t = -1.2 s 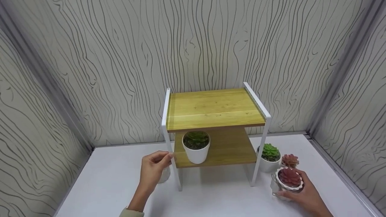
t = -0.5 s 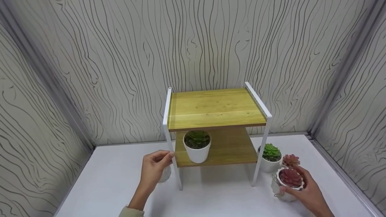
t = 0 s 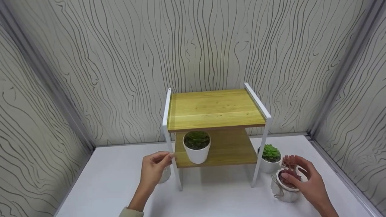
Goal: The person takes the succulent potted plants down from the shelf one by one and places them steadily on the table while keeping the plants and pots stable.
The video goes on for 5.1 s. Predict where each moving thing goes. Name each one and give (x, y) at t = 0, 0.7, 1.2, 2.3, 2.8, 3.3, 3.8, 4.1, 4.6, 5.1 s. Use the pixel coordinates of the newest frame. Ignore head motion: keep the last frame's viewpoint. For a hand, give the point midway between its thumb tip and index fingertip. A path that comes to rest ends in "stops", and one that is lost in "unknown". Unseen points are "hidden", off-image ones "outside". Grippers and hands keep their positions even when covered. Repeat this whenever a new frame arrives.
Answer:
left hand: (178, 159) (177, 159) (177, 157) (198, 158) (204, 156) (204, 153) (203, 150) stops
right hand: (293, 168) (286, 159) (278, 153) (269, 146) stops

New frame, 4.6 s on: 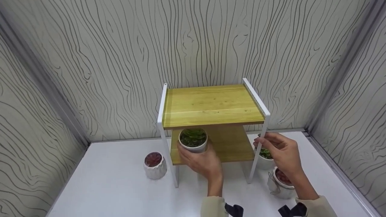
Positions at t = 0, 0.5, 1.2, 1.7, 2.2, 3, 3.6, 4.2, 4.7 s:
green succulent in smooth white pot: (194, 143) (196, 142) (192, 146) (192, 157) (188, 166) (161, 173) (150, 175) (144, 178) (144, 181)
left hand: (197, 145) (199, 145) (196, 150) (197, 160) (193, 169) (166, 175) (157, 177) (151, 180) (152, 183)

